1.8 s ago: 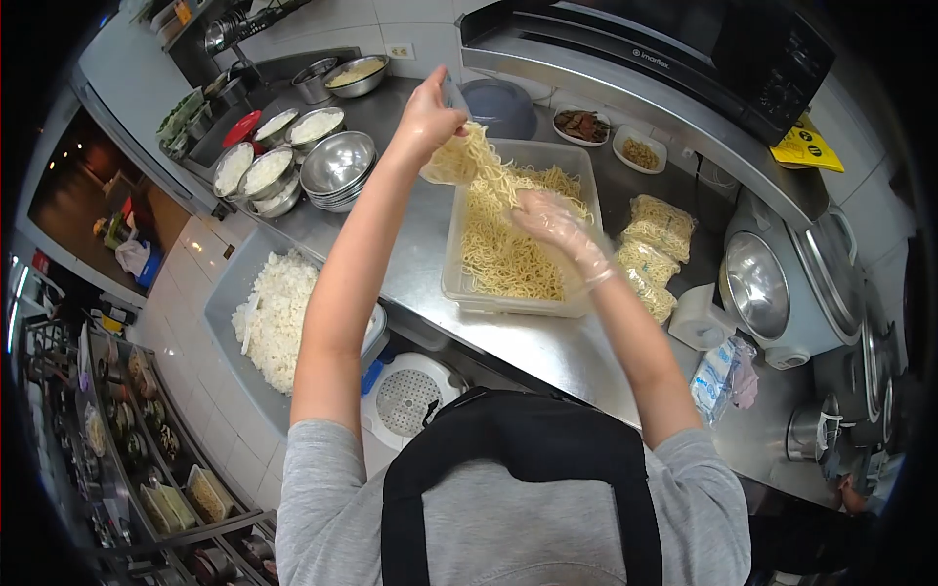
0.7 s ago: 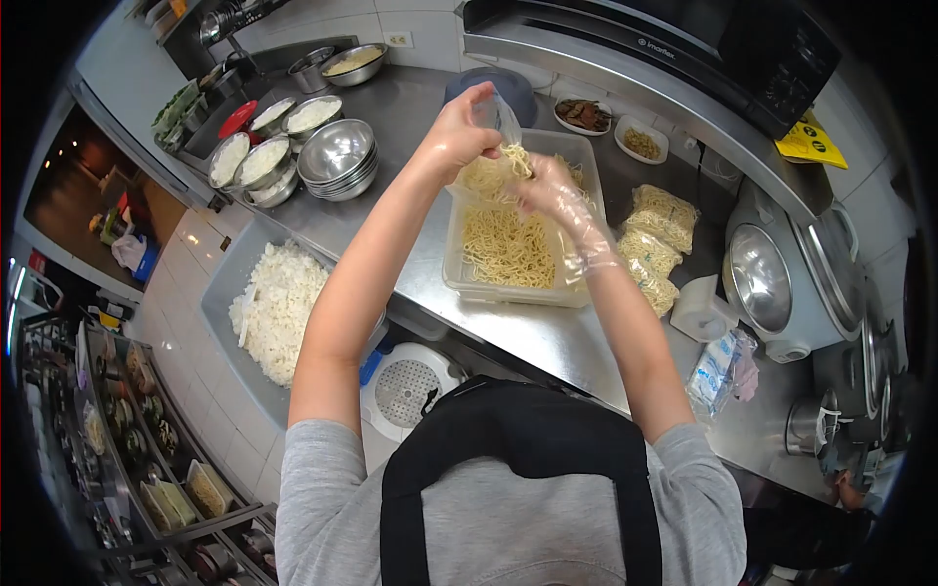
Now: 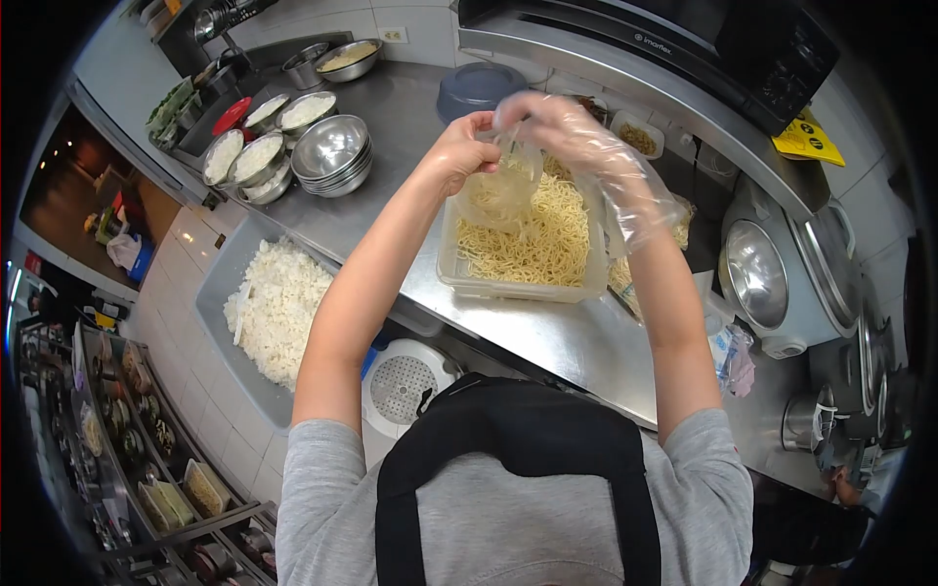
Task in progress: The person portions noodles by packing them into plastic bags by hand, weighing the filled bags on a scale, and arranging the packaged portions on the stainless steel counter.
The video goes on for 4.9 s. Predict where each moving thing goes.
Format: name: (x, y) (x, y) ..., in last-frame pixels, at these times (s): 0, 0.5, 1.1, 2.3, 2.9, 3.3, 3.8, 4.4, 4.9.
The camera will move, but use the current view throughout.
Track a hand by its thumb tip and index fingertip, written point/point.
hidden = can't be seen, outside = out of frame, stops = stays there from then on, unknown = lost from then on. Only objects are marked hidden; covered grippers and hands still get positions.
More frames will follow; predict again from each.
clear plastic bag of noodles: (500, 185) (494, 152) (486, 188) (489, 187) (502, 150) (644, 190) (791, 271) (762, 286) (759, 281)
handful of yellow noodles: hidden (549, 216) (558, 25) hidden hidden hidden hidden hidden hidden
left hand: (499, 157)/(503, 119) (489, 123)/(486, 77) (485, 157)/(489, 118) (486, 155)/(490, 119) (488, 113)/(491, 74) (642, 142)/(688, 100) (830, 255)/(836, 215) (769, 281)/(799, 255) (756, 278)/(781, 263)
right hand: (517, 134)/(501, 116) (551, 241)/(546, 216) outside (536, 133)/(537, 135) (618, 157)/(612, 156) (675, 354)/(676, 339) (748, 473)/(746, 462) (731, 531)/(730, 521) outside

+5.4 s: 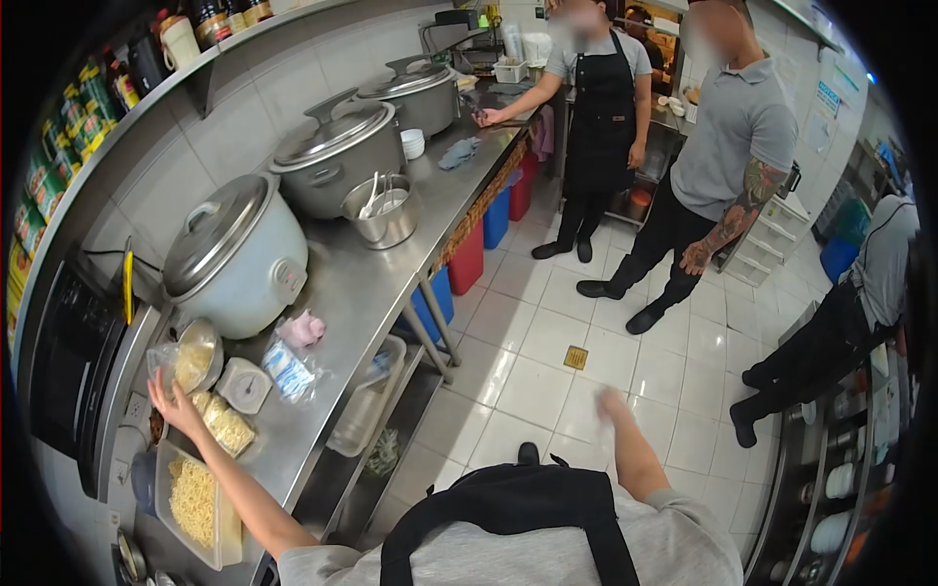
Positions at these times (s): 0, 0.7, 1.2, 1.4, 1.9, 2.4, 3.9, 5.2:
left hand: (171, 381)/(158, 369) (172, 376)/(157, 373) (162, 375)/(152, 373) (162, 373)/(151, 372) (163, 381)/(150, 382) (168, 373)/(154, 376) (168, 382)/(154, 381) (140, 388)/(131, 370)
right hand: (591, 405)/(597, 395) (631, 409)/(634, 409) (656, 447)/(654, 446) (647, 441)/(647, 440) (648, 426)/(650, 428) (648, 421)/(651, 422) (647, 417)/(647, 421) (539, 423)/(539, 422)

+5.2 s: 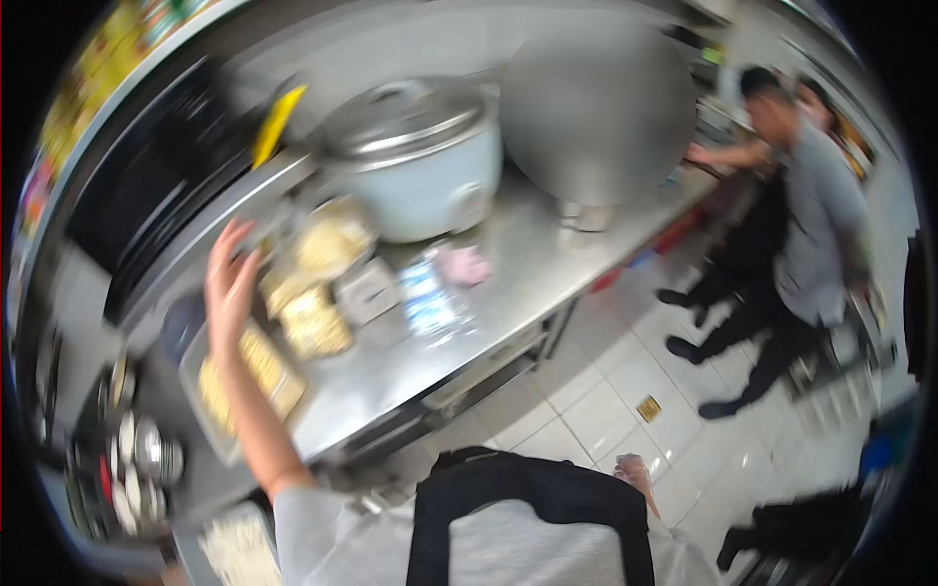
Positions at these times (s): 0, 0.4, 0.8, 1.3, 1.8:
clear plastic bag of noodles: (328, 239) (328, 239) (328, 239) (323, 228) (218, 310)
left hand: (255, 256)/(249, 228) (261, 254)/(262, 228) (291, 258)/(294, 231) (282, 208)/(294, 184) (172, 299)/(174, 242)
right hand: (618, 462)/(617, 461) (579, 448)/(580, 449) (591, 431)/(594, 431) (636, 440)/(634, 440) (540, 318)/(544, 318)

